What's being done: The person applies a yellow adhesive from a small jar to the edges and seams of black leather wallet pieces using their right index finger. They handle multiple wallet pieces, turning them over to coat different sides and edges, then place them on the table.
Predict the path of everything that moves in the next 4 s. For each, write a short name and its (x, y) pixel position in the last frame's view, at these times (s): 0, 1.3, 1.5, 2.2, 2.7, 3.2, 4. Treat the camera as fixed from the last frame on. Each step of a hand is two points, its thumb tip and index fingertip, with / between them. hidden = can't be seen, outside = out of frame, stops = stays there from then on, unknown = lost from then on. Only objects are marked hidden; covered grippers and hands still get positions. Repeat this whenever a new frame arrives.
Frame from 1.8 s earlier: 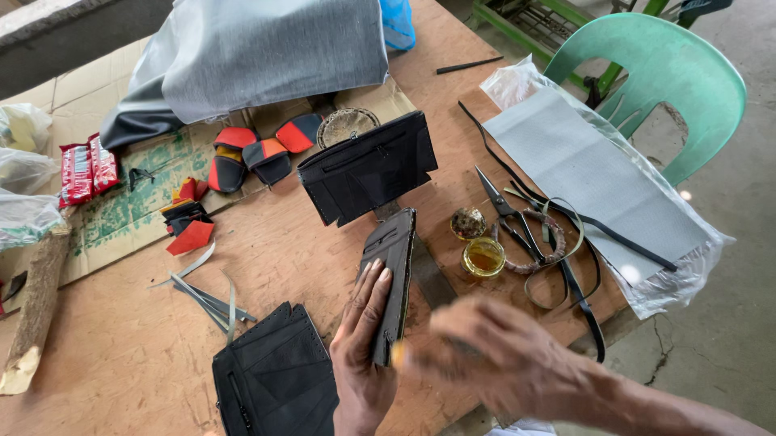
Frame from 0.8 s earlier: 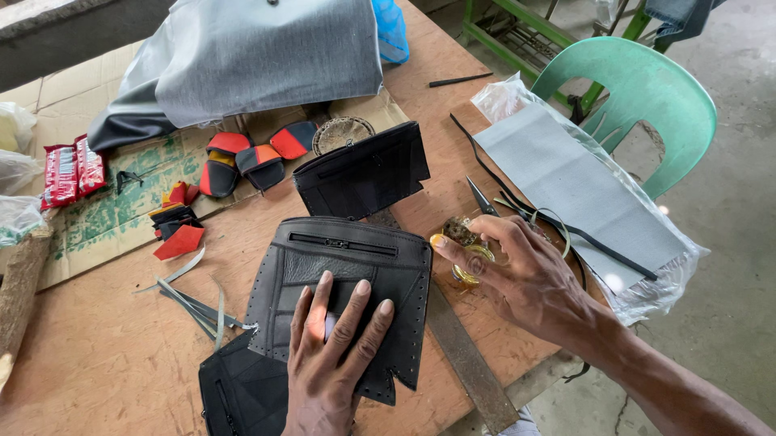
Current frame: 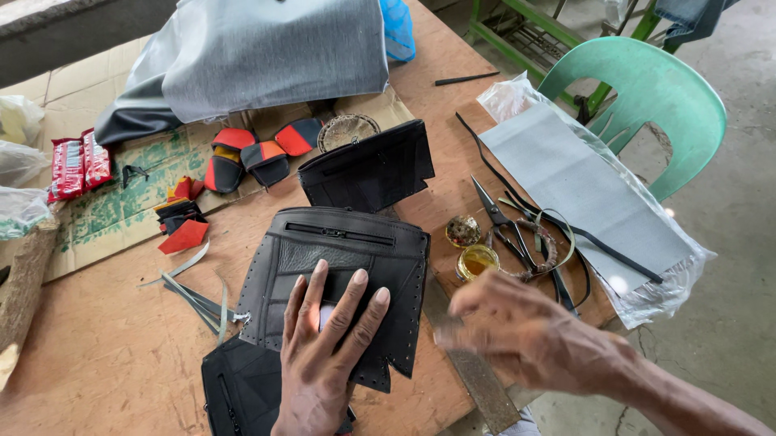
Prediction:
black leather zippered wallet piece: (337, 294) (331, 283) (326, 278) (334, 286) (313, 317) (345, 353) (360, 352)
left hand: (369, 331)/(387, 293) (355, 314)/(380, 273) (344, 316)/(374, 270) (369, 318)/(368, 278) (288, 327)/(264, 300) (340, 312)/(337, 296) (394, 311)/(396, 288)
right hand: (463, 343)/(428, 325) (465, 323)/(426, 297) (463, 342)/(419, 322) (464, 302)/(445, 251) (495, 292)/(469, 264) (516, 289)/(505, 267) (479, 369)/(431, 288)

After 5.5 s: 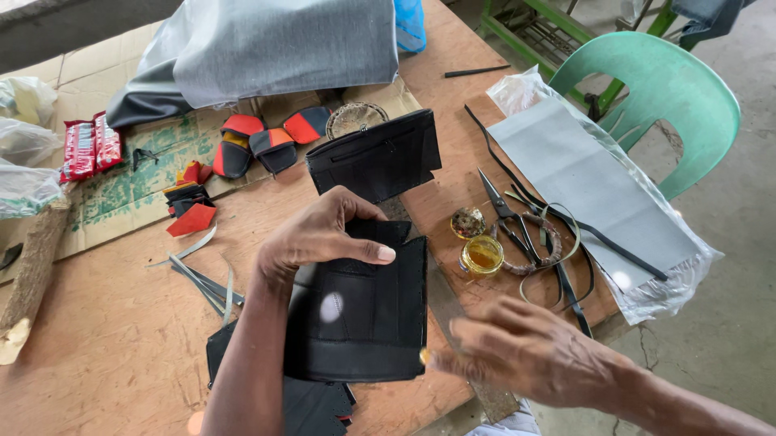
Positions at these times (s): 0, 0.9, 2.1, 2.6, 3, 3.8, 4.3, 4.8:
black leather zippered wallet piece: (356, 305) (360, 305) (335, 293) (396, 312) (393, 311) (410, 311) (410, 310) (403, 310)
left hand: (388, 257)/(389, 244) (392, 258)/(397, 242) (347, 289)/(408, 305) (375, 342)/(396, 318) (378, 328)/(377, 311) (393, 330)/(405, 315) (394, 331)/(405, 314) (388, 330)/(398, 313)
right hand: (471, 350)/(428, 344) (456, 290)/(454, 208) (479, 274)/(472, 196) (507, 294)/(485, 270) (517, 286)/(486, 253) (499, 323)/(479, 220) (492, 338)/(456, 276) (480, 309)/(463, 244)

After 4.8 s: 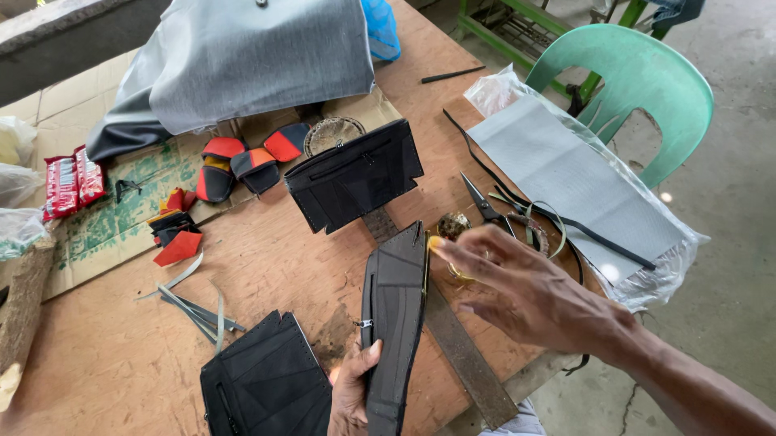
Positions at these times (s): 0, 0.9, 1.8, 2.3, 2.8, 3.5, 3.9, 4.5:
black leather zippered wallet piece: (394, 325) (386, 326) (388, 306) (376, 315) (387, 307) (387, 299) (379, 292) (378, 282)
left hand: (379, 346)/(390, 328) (373, 342)/(383, 322) (362, 342)/(372, 313) (372, 340)/(381, 317) (385, 330)/(394, 319) (384, 323)/(394, 308) (378, 316)/(389, 310) (375, 313)/(388, 312)
right hand: (463, 320)/(440, 258) (447, 338)/(415, 297) (478, 321)/(457, 270) (492, 296)/(464, 266) (504, 285)/(491, 233) (454, 395)/(408, 314) (443, 386)/(406, 363) (440, 379)/(401, 372)

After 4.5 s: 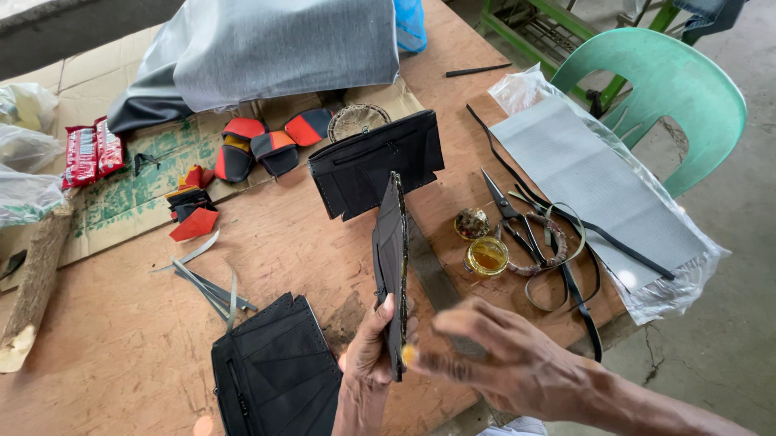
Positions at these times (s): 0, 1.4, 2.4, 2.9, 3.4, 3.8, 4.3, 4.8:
black leather zippered wallet piece: (392, 269) (375, 320) (379, 315) (379, 311) (372, 305) (367, 299) (376, 298) (369, 296)
left hand: (387, 300)/(400, 300) (355, 331)/(344, 308) (357, 327)/(343, 301) (358, 325)/(343, 291) (352, 321)/(341, 293) (347, 313)/(333, 283) (358, 313)/(340, 290) (351, 310)/(336, 284)
right hand: (454, 368)/(420, 359) (504, 264)/(449, 243) (492, 297)/(455, 288) (498, 297)/(461, 282) (491, 332)/(454, 310) (490, 334)/(455, 317) (501, 293)/(477, 264) (521, 269)/(527, 216)

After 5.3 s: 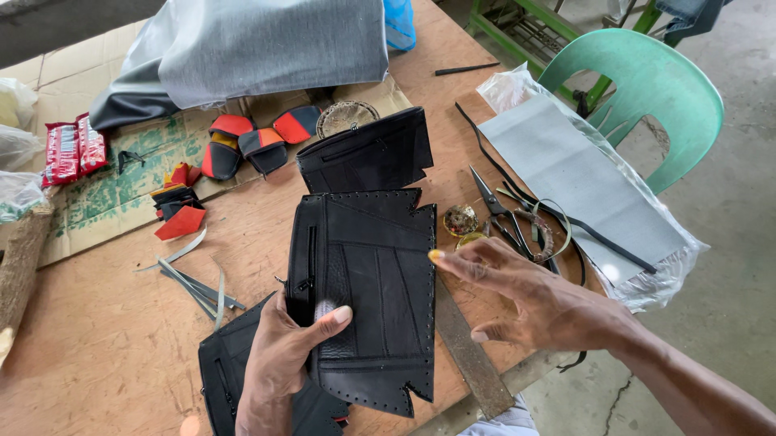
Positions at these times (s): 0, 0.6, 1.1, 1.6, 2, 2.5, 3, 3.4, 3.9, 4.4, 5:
black leather zippered wallet piece: (364, 298) (354, 283) (351, 273) (341, 269) (282, 260) (254, 306) (356, 348) (364, 346) (360, 343) (352, 338) (347, 328)
left hand: (343, 313)/(329, 289) (336, 300)/(323, 266) (335, 293)/(320, 260) (312, 284)/(302, 263) (243, 319)/(264, 293) (226, 350)/(265, 310) (324, 384)/(326, 362) (309, 391)/(324, 374) (321, 391)/(321, 377) (313, 389)/(315, 368) (326, 372)/(317, 340)
right hand: (479, 350)/(431, 258) (487, 368)/(448, 371) (484, 369)/(437, 357) (480, 351)/(446, 337) (498, 303)/(478, 265) (507, 285)/(493, 252) (550, 270)/(574, 194) (503, 370)/(468, 273) (503, 362)/(468, 268) (506, 395)/(457, 335) (479, 391)/(436, 309)

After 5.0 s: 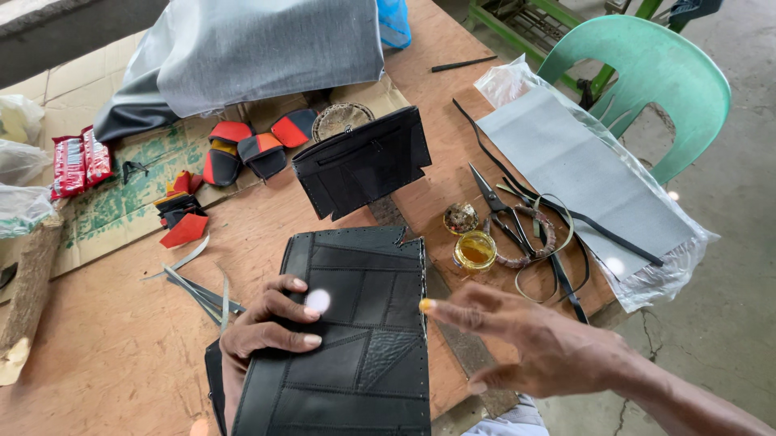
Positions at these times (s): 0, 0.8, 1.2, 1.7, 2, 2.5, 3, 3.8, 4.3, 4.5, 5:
black leather zippered wallet piece: (342, 332) (333, 320) (336, 316) (332, 310) (334, 311) (326, 306) (322, 336) (258, 280) (352, 296) (353, 292) (362, 289)
left hand: (321, 377)/(312, 345) (323, 342)/(310, 316) (322, 342)/(310, 311) (323, 340)/(310, 306) (324, 338)/(312, 304) (315, 333)/(302, 298) (295, 354)/(297, 327) (255, 368)/(268, 329) (350, 341)/(349, 307) (357, 345)/(359, 304) (355, 342)/(361, 308)
right hand: (478, 392)/(432, 310) (468, 379)/(431, 350) (452, 379)/(415, 348) (461, 368)/(430, 352) (453, 366)/(425, 332) (465, 397)/(424, 369) (453, 303)/(437, 219) (506, 284)/(490, 266) (516, 273)/(504, 253) (562, 228)/(596, 169) (457, 329)/(451, 213)

